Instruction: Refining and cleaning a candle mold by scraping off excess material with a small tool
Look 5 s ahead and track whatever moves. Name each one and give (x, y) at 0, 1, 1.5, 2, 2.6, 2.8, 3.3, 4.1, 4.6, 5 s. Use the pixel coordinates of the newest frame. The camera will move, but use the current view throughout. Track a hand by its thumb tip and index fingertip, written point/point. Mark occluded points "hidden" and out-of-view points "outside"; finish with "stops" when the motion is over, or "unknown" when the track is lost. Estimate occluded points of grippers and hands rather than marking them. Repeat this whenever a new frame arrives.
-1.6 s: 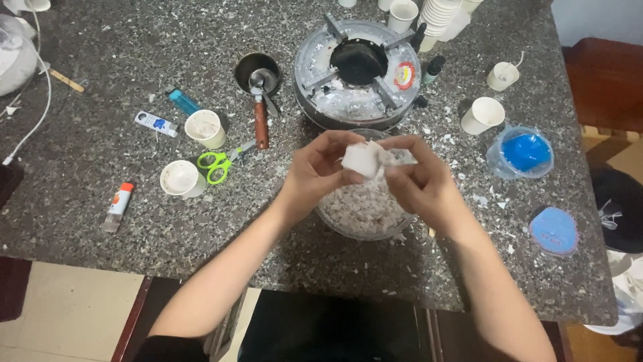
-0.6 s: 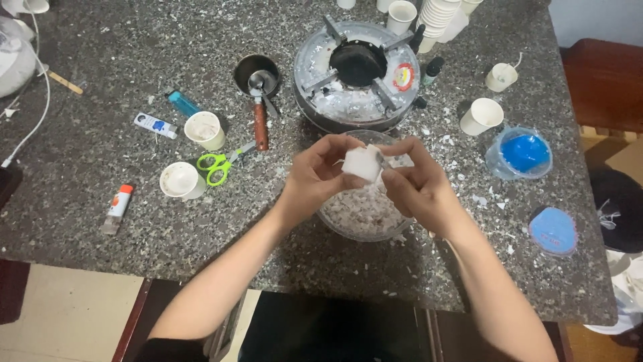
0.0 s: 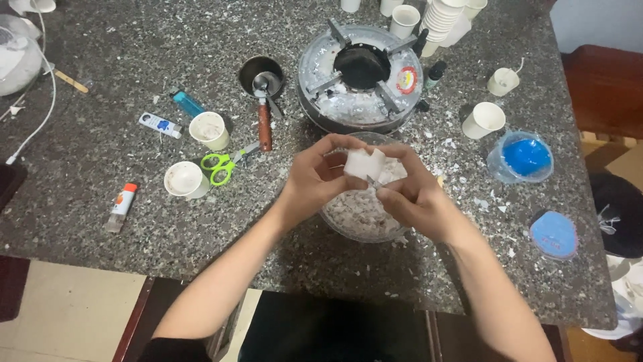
small white wax candle: (364, 165) (354, 154) (351, 149) (358, 153) (358, 158) (358, 159) (359, 159) (358, 161) (356, 157) (353, 149)
small metal scraping blade: (374, 183) (375, 169) (376, 161) (374, 169) (372, 178) (371, 176) (372, 178) (374, 172) (373, 165) (392, 158)
left hand: (372, 188)/(364, 146) (368, 178)/(356, 133) (363, 169)/(355, 128) (368, 175)/(360, 132) (370, 180)/(362, 140) (370, 178)/(362, 141) (368, 181)/(359, 142) (371, 185)/(364, 145) (370, 179)/(360, 141) (363, 168)/(350, 135)
right hand: (381, 192)/(373, 154) (362, 187)/(382, 138) (384, 174)/(378, 133) (397, 168)/(385, 132) (379, 185)/(370, 143) (380, 183)/(373, 144) (381, 188)/(368, 145) (380, 178)/(370, 146) (379, 175)/(371, 145) (385, 164)/(383, 150)

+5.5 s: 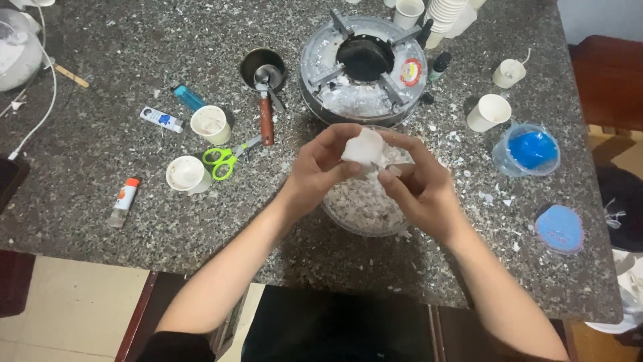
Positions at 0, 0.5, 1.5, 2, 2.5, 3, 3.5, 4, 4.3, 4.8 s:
small white wax candle: (363, 148) (365, 160) (366, 159) (366, 161) (363, 157) (365, 157) (355, 146) (353, 145) (360, 147) (359, 149)
small metal scraping blade: (378, 168) (387, 162) (379, 176) (380, 171) (380, 159) (390, 154) (400, 148) (390, 157) (383, 162) (373, 171)
left hand: (369, 170)/(368, 131) (371, 180)/(369, 141) (371, 180)/(367, 142) (371, 183)/(369, 144) (369, 180)/(365, 142) (374, 181)/(368, 143) (365, 167)/(360, 130) (367, 167)/(362, 128) (372, 174)/(366, 129) (370, 175)/(369, 125)
right hand: (382, 173)/(378, 134) (389, 168)/(380, 143) (385, 183)/(381, 147) (387, 177)/(385, 153) (385, 166)/(383, 151) (390, 158)/(381, 149) (399, 157)/(382, 139) (403, 156)/(396, 120) (408, 157)/(386, 134) (384, 180)/(374, 131)

